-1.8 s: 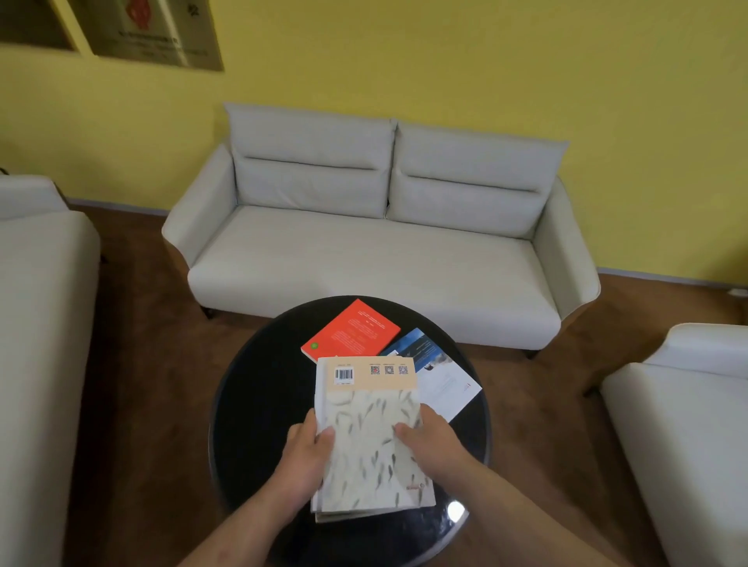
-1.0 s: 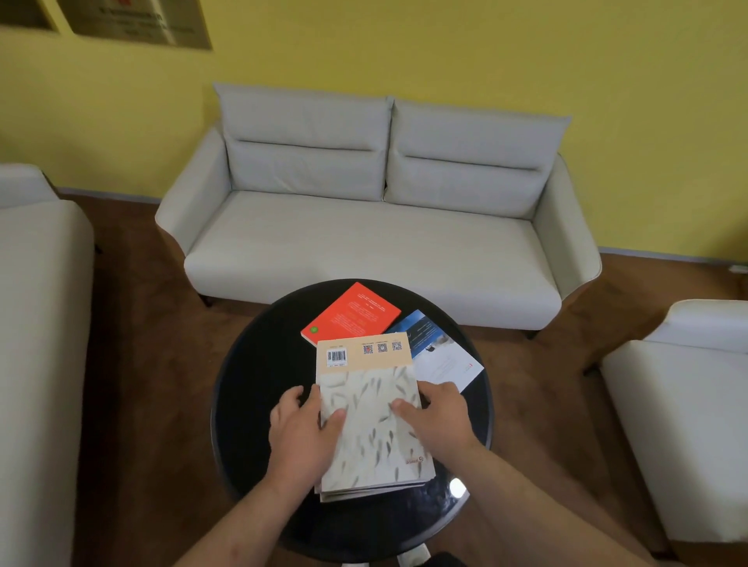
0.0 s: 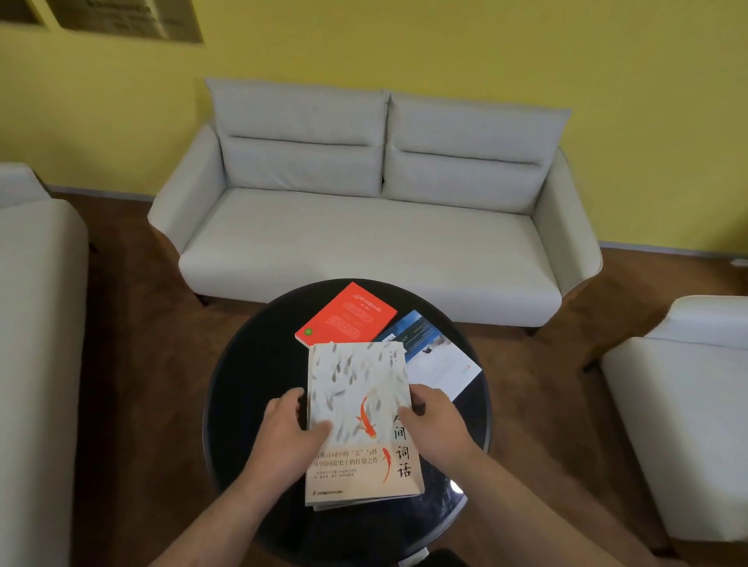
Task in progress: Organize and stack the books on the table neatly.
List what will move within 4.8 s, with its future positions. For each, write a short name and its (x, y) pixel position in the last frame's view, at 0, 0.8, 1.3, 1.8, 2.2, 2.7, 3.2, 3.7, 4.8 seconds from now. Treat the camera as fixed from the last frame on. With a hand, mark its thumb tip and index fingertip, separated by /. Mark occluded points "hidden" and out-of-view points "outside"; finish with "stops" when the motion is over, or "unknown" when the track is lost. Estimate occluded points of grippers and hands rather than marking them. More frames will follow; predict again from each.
white book with koi fish cover: (361, 421) (353, 430) (353, 430) (353, 430) (353, 430) (353, 430) (353, 430) (353, 430) (313, 365)
red book with dog cover: (347, 319) (348, 318) (349, 326) (342, 320) (298, 291) (252, 317) (265, 335) (339, 353) (369, 413)
blue and white book: (432, 355) (421, 332) (421, 355) (422, 363) (450, 338) (375, 403) (362, 417) (343, 481) (317, 363)
left hand: (332, 416)/(309, 387) (312, 332)/(309, 340) (331, 345)/(308, 341) (325, 342)/(320, 338) (285, 320)/(277, 312) (239, 359)/(226, 348) (245, 380)/(239, 360) (308, 355)/(312, 333) (347, 396)/(331, 379)
right hand: (392, 404)/(389, 397) (444, 367)/(454, 353) (440, 381)/(469, 372) (424, 394)/(448, 401) (469, 360)/(479, 359) (400, 414)/(408, 408) (384, 409)/(411, 394) (338, 347)/(332, 330) (395, 395)/(396, 382)

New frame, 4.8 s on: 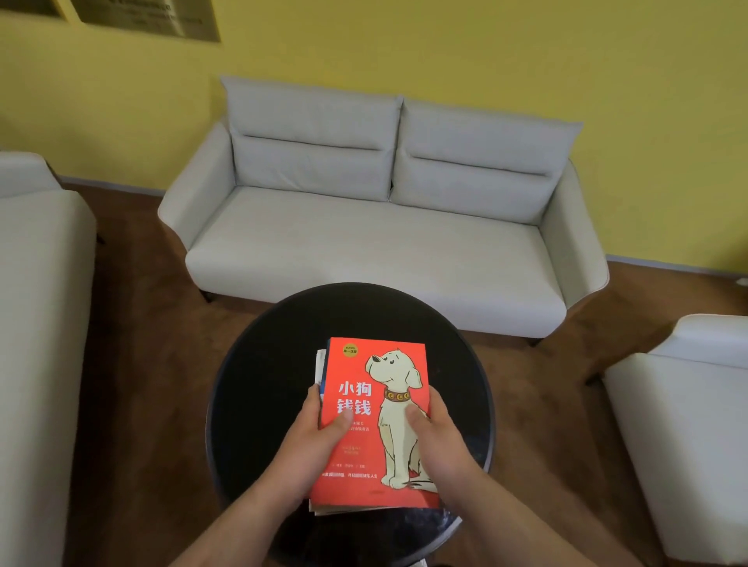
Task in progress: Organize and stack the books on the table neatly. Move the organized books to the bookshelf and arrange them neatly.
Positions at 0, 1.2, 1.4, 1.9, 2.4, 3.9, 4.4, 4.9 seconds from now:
white book with koi fish cover: (320, 368) (356, 403) (347, 397) hidden hidden hidden hidden hidden
red book with dog cover: (376, 421) (419, 419) (410, 420) (408, 418) outside hidden hidden hidden
blue and white book: (326, 368) (363, 389) (354, 383) hidden hidden hidden hidden hidden
stack of pale paperback books: (351, 511) (360, 468) (352, 467) (424, 507) hidden hidden hidden hidden
left hand: (356, 403)/(340, 384) (383, 421)/(370, 399) (375, 423)/(366, 414) (377, 392)/(381, 404) outside unknown
right hand: (403, 404)/(405, 390) (441, 402)/(417, 418) (435, 399)/(412, 417) (433, 386)/(408, 406) (272, 548)/(258, 546) unknown

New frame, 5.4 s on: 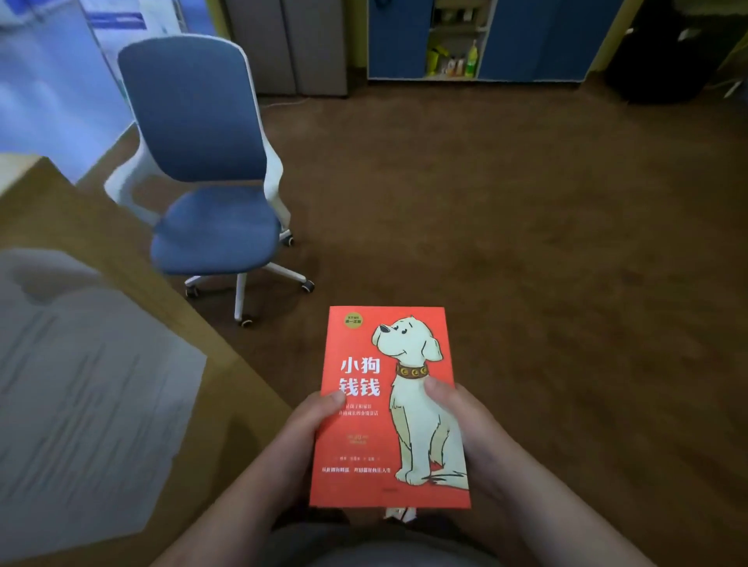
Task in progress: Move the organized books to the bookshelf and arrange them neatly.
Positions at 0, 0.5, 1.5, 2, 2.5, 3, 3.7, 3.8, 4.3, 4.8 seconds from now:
red book with dog cover: (389, 403) (380, 287) (282, 179) (228, 184) (102, 201) (18, 252) outside outside outside outside
left hand: (348, 403)/(358, 402) (359, 285)/(356, 298) (273, 166)/(276, 189) (214, 204)/(226, 199) (82, 214)/(96, 211) (40, 270)/(36, 283) outside outside outside (11, 359)/(2, 365)
right hand: (421, 383)/(405, 379) (401, 259)/(390, 271) (282, 156)/(279, 182) (214, 154)/(217, 184) (80, 177)/(89, 208) outside outside outside outside outside

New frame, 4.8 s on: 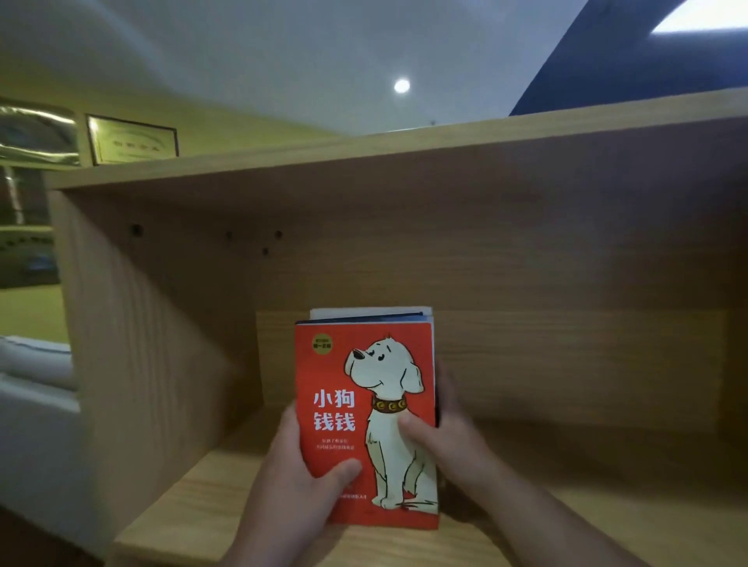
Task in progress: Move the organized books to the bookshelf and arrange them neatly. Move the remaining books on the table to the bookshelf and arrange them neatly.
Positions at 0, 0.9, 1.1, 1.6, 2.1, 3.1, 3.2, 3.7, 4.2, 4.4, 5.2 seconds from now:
white book with koi fish cover: (368, 312) (325, 420) (299, 412) (250, 384) (233, 379) (225, 350) (224, 349) (229, 377) (232, 386) stops
red book with dog cover: (367, 423) (287, 427) (265, 417) (222, 387) (208, 359) (202, 353) (201, 352) (205, 363) (207, 380) stops
blue and white book: (374, 319) (304, 423) (281, 416) (235, 386) (219, 375) (213, 351) (211, 350) (215, 362) (217, 380) stops
stack of pale paperback books: (403, 310) (359, 422) (341, 411) (294, 382) (281, 383) stops
left hand: (365, 453)/(317, 391) (339, 483)/(311, 416) (307, 469)/(289, 419) (261, 425)/(248, 402) (261, 403)/(204, 365) (258, 399)/(222, 358) (258, 402)/(222, 359) (243, 408)/(221, 376) (246, 440)/(229, 397) (239, 486)/(241, 469) outside
right hand: (392, 414)/(415, 359) (348, 483)/(353, 408) (323, 483)/(334, 413) (273, 440)/(318, 365) (274, 451)/(302, 369) (264, 421)/(298, 354) (261, 429)/(296, 355) (267, 431)/(299, 356) (292, 450)/(310, 393) (317, 475)/(330, 482) outside

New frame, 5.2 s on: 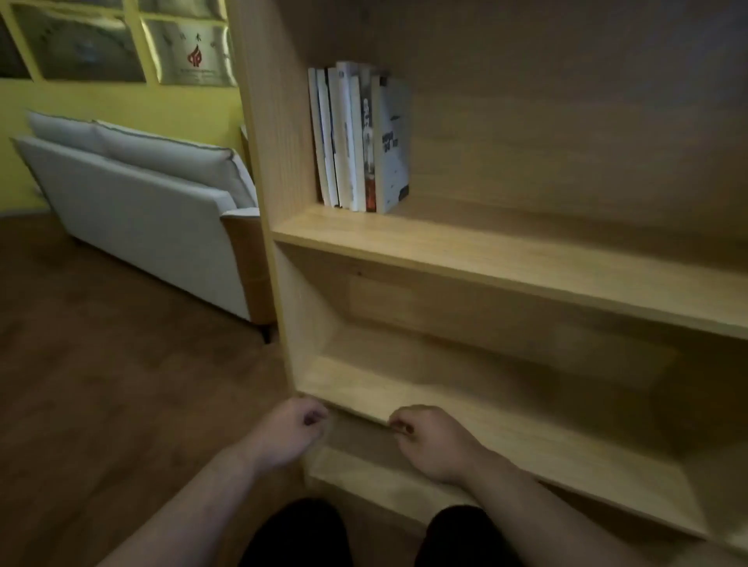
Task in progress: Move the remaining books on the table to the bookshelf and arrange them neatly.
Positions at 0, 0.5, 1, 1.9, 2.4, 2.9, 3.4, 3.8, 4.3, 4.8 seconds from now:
left hand: (321, 429)/(328, 430) (288, 485)/(289, 496) (54, 552)/outside outside (31, 250)/(32, 248) (146, 195)/(150, 200) (251, 183)/(252, 189) (290, 183)/(289, 185) (349, 161)/(348, 165) (381, 158)/(381, 161)
right hand: (395, 429)/(386, 419) (389, 462)/(393, 480) (364, 424)/(358, 437) (177, 301)/(181, 314) (212, 235)/(208, 236) (236, 210)/(240, 221) (319, 204)/(321, 214) (358, 195)/(359, 202) (415, 163)/(414, 169) (448, 161)/(446, 165)

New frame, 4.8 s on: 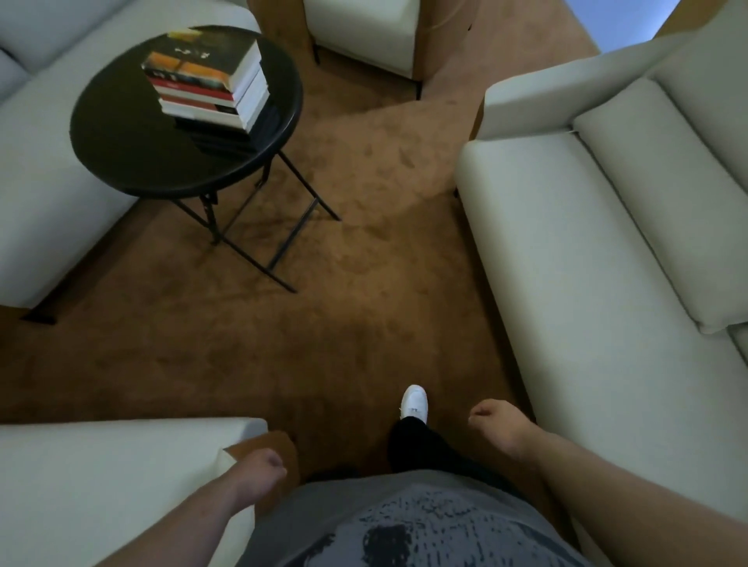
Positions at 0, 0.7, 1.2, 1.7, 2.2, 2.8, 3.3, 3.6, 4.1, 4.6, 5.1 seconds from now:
book stack with black and orange top cover: (208, 75) (208, 75) (208, 75) (208, 75) (211, 81) (230, 87) (278, 76) (278, 78) (283, 70) (329, 170) (359, 322)
left hand: (283, 465)/(287, 467) (306, 252)/(308, 252) (272, 177)/(276, 177) (284, 102)/(288, 100) (191, 66)/(204, 103) (224, 73)/(233, 96) (276, 51)/(286, 91) (280, 63)/(283, 88) (300, 35)/(303, 84) (368, 127)/(363, 191) (407, 292)/(399, 330)
right hand: (471, 420)/(466, 421) (452, 230)/(452, 236) (400, 119)/(400, 123) (364, 51)/(368, 59) (219, 40)/(228, 60) (226, 48)/(241, 80) (266, 22)/(281, 70) (268, 37)/(280, 53) (268, 8)/(277, 58) (311, 93)/(305, 171) (327, 283)/(328, 322)

